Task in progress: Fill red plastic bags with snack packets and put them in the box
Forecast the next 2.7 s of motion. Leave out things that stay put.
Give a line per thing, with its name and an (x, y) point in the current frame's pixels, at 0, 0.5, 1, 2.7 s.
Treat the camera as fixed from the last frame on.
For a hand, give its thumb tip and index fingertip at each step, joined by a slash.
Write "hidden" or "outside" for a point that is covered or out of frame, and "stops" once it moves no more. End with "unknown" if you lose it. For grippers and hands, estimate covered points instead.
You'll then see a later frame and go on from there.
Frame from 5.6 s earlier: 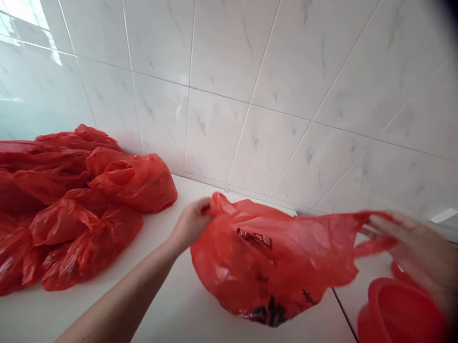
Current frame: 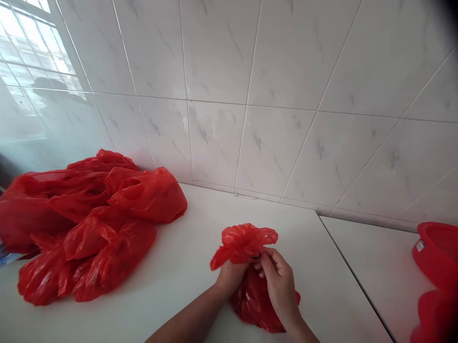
red plastic bag with black print: (258, 284) (255, 271) (252, 275) (163, 267)
left hand: (252, 252)/(251, 258) (238, 262)/(223, 222) (218, 227)/(228, 226) (129, 264)/(125, 225)
right hand: (264, 253)/(259, 250) (269, 237)/(267, 232) (274, 227)/(274, 233) unknown

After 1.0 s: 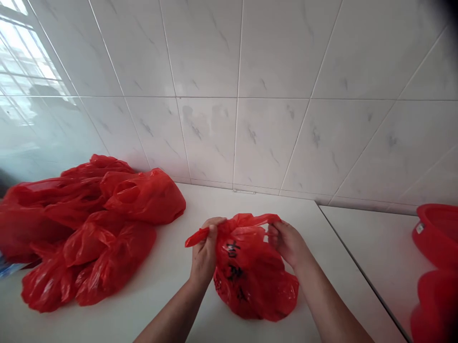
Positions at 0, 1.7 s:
red plastic bag with black print: (252, 270) (164, 267)
left hand: (215, 225)/(225, 223) (130, 267)/(124, 229)

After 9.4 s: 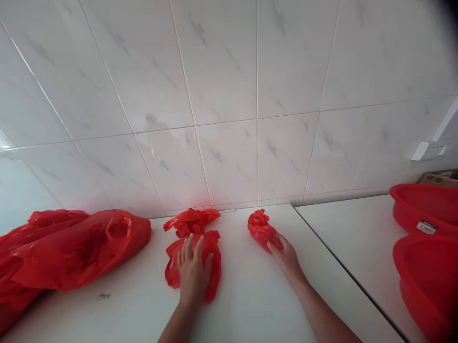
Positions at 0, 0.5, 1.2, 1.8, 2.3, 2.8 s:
plain red plastic bag: (263, 232) (271, 253) (256, 244) (250, 249) (209, 236) (205, 238)
crumpled red plastic bag: (193, 264) (151, 263) stops
bunched red plastic bag: (192, 222) (192, 222) (197, 234) (197, 229) stops
right hand: (269, 241)/(267, 238) (264, 247)/(264, 249) (276, 233)/(273, 235) (278, 228)/(281, 235) (248, 246)/(247, 231) (279, 234)/(290, 242)

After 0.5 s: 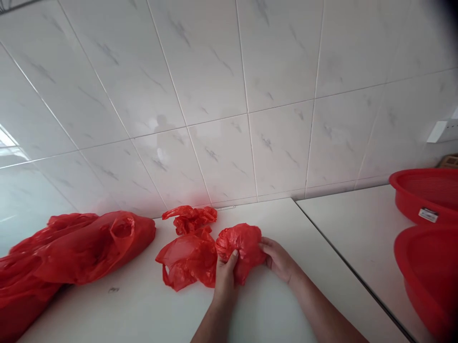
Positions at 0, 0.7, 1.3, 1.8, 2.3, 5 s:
plain red plastic bag: (240, 249) (221, 240) (221, 245) (182, 235) (183, 236) (205, 274)
bunched red plastic bag: (193, 222) (193, 232) (193, 227) stops
right hand: (259, 243)/(260, 245) (271, 228)/(270, 231) (275, 223)/(280, 230) (240, 242)/(242, 227) (275, 229)/(286, 237) (265, 329)/(247, 313)

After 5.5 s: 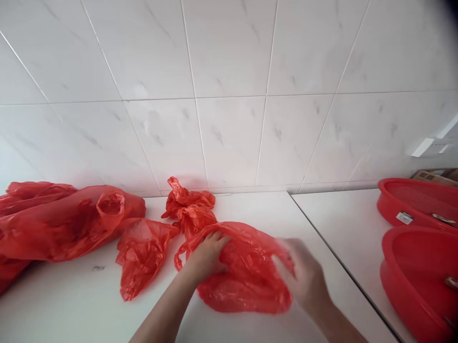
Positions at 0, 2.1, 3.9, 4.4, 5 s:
plain red plastic bag: (243, 270) hidden hidden hidden (266, 287)
small red snack packets: hidden (399, 289) (399, 289) (380, 278) (390, 241)

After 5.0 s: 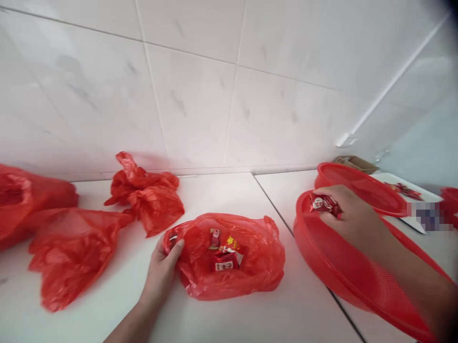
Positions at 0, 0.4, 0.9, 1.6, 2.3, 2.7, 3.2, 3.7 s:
plain red plastic bag: (229, 257) (220, 259) (223, 257) (195, 254) (200, 256) (204, 256) (208, 254) (213, 245)
small red snack packets: (323, 204) (203, 264) (203, 264) hidden hidden hidden hidden hidden
left hand: (184, 239)/(184, 232) (180, 241)/(182, 232) (158, 224)/(156, 233) (172, 179)/(169, 157) (200, 207)/(206, 209) (189, 206)/(186, 215) (196, 209)/(192, 216) (182, 235)/(180, 245)
right hand: (323, 210)/(312, 199) (240, 259)/(225, 245) (260, 226)/(262, 234) (267, 168)/(252, 167) (208, 188)/(208, 218) (217, 203)/(194, 217) (214, 206)/(203, 191) (222, 188)/(218, 189)

